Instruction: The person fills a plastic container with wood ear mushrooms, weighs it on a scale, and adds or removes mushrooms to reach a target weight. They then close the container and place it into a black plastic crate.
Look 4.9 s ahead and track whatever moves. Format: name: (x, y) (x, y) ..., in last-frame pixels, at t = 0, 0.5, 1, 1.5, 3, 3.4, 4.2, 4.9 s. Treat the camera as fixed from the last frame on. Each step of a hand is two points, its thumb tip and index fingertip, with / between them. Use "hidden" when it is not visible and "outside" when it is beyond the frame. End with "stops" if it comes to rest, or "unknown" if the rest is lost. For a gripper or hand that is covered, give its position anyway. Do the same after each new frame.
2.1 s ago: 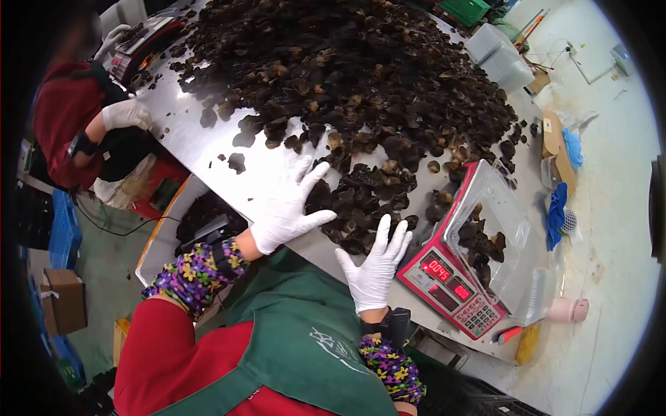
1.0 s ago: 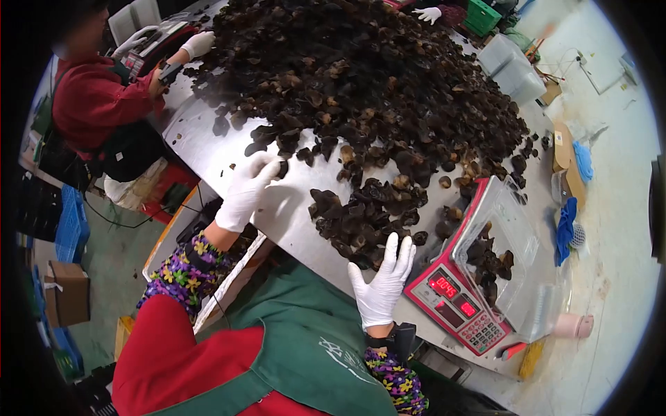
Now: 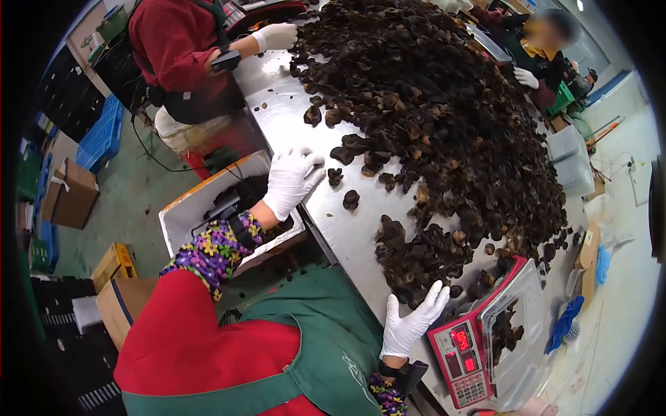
handful of wood ear mushrooms: (418, 258) (418, 258) (434, 260) (443, 258) (429, 253) stops
left hand: (319, 172)/(319, 160) (270, 160)/(268, 155) (427, 281)/(441, 234) (455, 265)/(465, 235) (446, 193)/(454, 193) (448, 224)/(458, 209) (438, 229)/(439, 215) (369, 237)/(367, 200)
right hand: (391, 298)/(439, 283) (391, 298)/(439, 283) (383, 289)/(444, 272) (401, 270)/(458, 262) unknown

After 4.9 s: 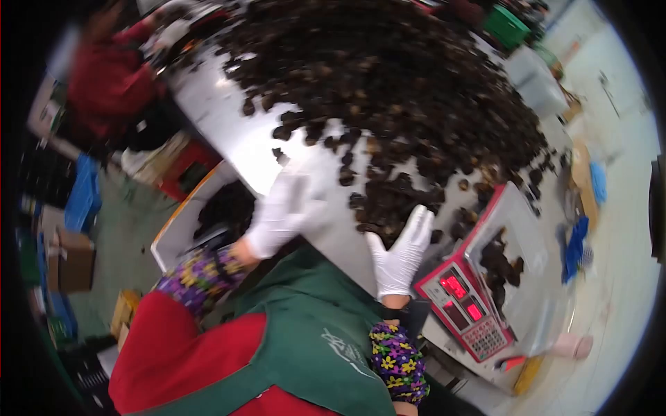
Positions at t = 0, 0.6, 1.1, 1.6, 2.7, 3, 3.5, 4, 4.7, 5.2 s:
handful of wood ear mushrooms: (393, 206) (411, 202) (420, 219) (511, 269) stops
wood ear mushroom piece: hidden hidden hidden hidden (553, 269) (540, 278) (531, 280) hidden hidden hidden
left hand: (318, 201)/(306, 166) (409, 207)/(404, 201) (432, 195)/(438, 196) (525, 256)/(529, 247) (498, 264)/(519, 253) (494, 250)/(518, 238) (481, 234)/(501, 222) (499, 257)/(521, 232) (437, 222)/(443, 213) (506, 267)/(524, 267)
right hand: (369, 234)/(423, 207) (387, 219)/(419, 194) (405, 224)/(450, 195) (491, 283)/(542, 249) (555, 287)/(564, 282) (535, 299)/(548, 289) (538, 308)/(545, 298) (533, 302)/(541, 291) (582, 281)/(579, 274) (553, 286)/(551, 277)

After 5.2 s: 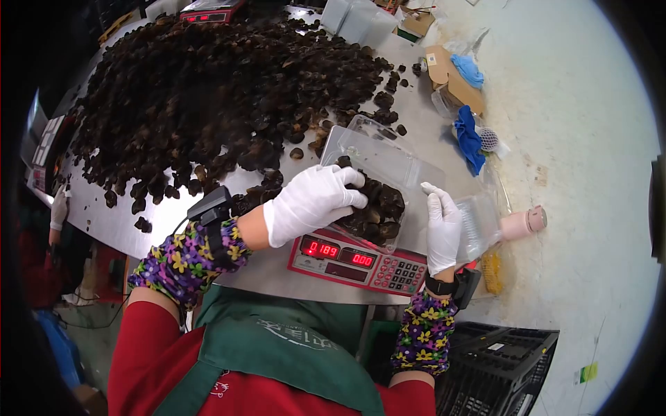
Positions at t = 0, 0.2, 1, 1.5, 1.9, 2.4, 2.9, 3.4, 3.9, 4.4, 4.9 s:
clear plastic clamshell container: (368, 185) (368, 185) (368, 185) (368, 185) (368, 185) (368, 185) (368, 185) (364, 183) (363, 204) (363, 220) (528, 379)
handful of wood ear mushrooms: (370, 208) (370, 208) (370, 208) (370, 208) (370, 208) (370, 208) (370, 208) (370, 208) (363, 205) (364, 220) (527, 378)
wood ear mushroom piece: hidden hidden hidden (265, 209) (268, 202) (278, 184) (341, 183) hidden hidden hidden hidden
left hand: (347, 209)/(365, 200) (349, 187)/(358, 180) (242, 179)/(245, 169) (262, 213)/(262, 199) (270, 205)/(268, 200) (282, 193)/(284, 177) (338, 194)/(347, 178) (303, 201)/(306, 191) (310, 212)/(312, 205) (309, 233)/(306, 219) (355, 280)/(360, 274)
right hand: (430, 195)/(424, 186) (433, 200)/(428, 191) (433, 195)/(429, 184) (436, 201)/(430, 191) (438, 206)/(432, 196) (439, 207)/(433, 198) (438, 210)/(433, 199) (436, 173)/(420, 167) (394, 251)/(395, 243) (391, 265)/(397, 262) (546, 415)/(550, 405)

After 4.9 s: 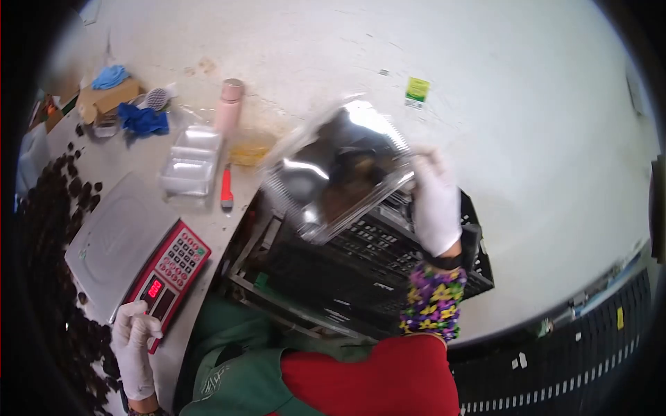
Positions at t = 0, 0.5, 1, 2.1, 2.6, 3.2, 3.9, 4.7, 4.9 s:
clear plastic clamshell container: (338, 168) (462, 216) (451, 220) hidden hidden hidden hidden hidden hidden
clear plastic clamshell container: hidden hidden hidden (190, 160) (194, 157) (109, 260) stops
handful of wood ear mushrooms: (338, 168) (463, 216) hidden hidden hidden hidden hidden hidden hidden
left hand: (140, 315)/(142, 306) (137, 318)/(141, 312) (138, 318)/(143, 314) (141, 406)/(133, 402) (141, 407)/(132, 403) (97, 339)/(88, 332) (108, 369)/(96, 361) unknown
right hand: (412, 155)/(402, 147) (488, 196)/(494, 191) (445, 229)/(458, 216) (203, 176)/(206, 170) (205, 138)/(211, 135) (147, 305)/(128, 282) (147, 388)/(113, 361) (145, 384)/(115, 366) (145, 381)/(113, 363)

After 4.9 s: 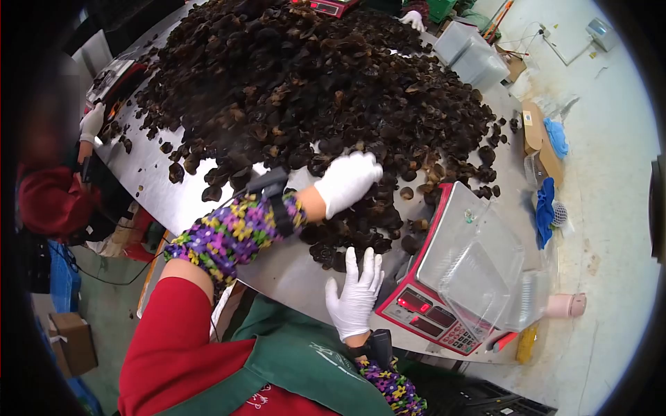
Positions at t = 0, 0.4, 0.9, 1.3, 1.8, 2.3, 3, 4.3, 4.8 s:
handful of wood ear mushrooms: (354, 227) (354, 227) (360, 238) (348, 228) (348, 228) (353, 232) (353, 234) (334, 257) (354, 263)
left hand: (366, 181)/(373, 172) (338, 199)/(342, 192) (363, 231)/(378, 214) (343, 147)/(347, 137) (327, 196)/(333, 187) (367, 245)/(377, 230) (338, 213)/(338, 177) (344, 243)/(352, 230) (379, 230)/(391, 229)
right hand: (333, 281)/(352, 248) (332, 282)/(349, 250) (333, 281)/(349, 251) (333, 280)/(348, 251) (333, 279)/(350, 252) (334, 284)/(358, 260) (324, 270)/(383, 241) (316, 270)/(348, 238) (356, 265)/(386, 236)

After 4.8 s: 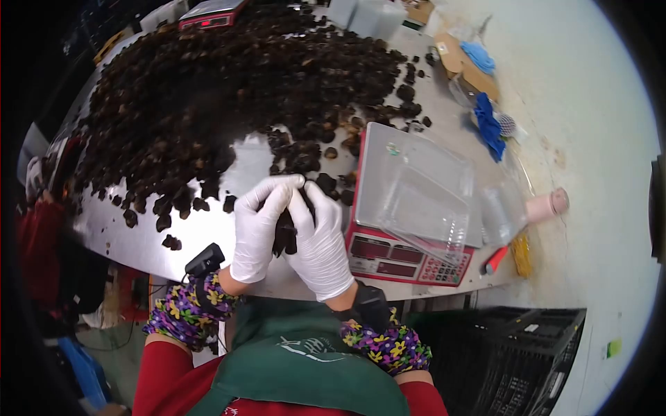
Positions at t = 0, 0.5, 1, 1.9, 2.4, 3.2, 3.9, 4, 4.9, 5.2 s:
clear plastic clamshell container: (426, 204) (426, 204) (426, 204) (427, 197) (447, 198) (460, 200) stops
handful of wood ear mushrooms: (286, 229) (434, 213) (423, 214) (423, 214) (432, 218) (460, 221) stops
small clump of wood ear mushrooms: hidden hidden hidden hidden hidden hidden hidden hidden (413, 187) (361, 163)
left hand: (287, 187)/(300, 183) (448, 183)/(446, 174) (419, 165)/(422, 142) (430, 123)/(433, 122) (408, 214)/(423, 189) (425, 215)/(445, 184) (314, 212)/(321, 201) (298, 218)/(301, 207) (411, 190)/(422, 180) (339, 158)/(345, 143)
right hand: (290, 230)/(292, 188) (431, 227)/(458, 181) (470, 222)/(483, 196) (461, 232)/(468, 209) (464, 206)/(464, 196) (474, 229)/(473, 217) (476, 245)/(474, 235) (473, 249)/(472, 238) (460, 249)/(464, 235) (471, 251)/(474, 239)

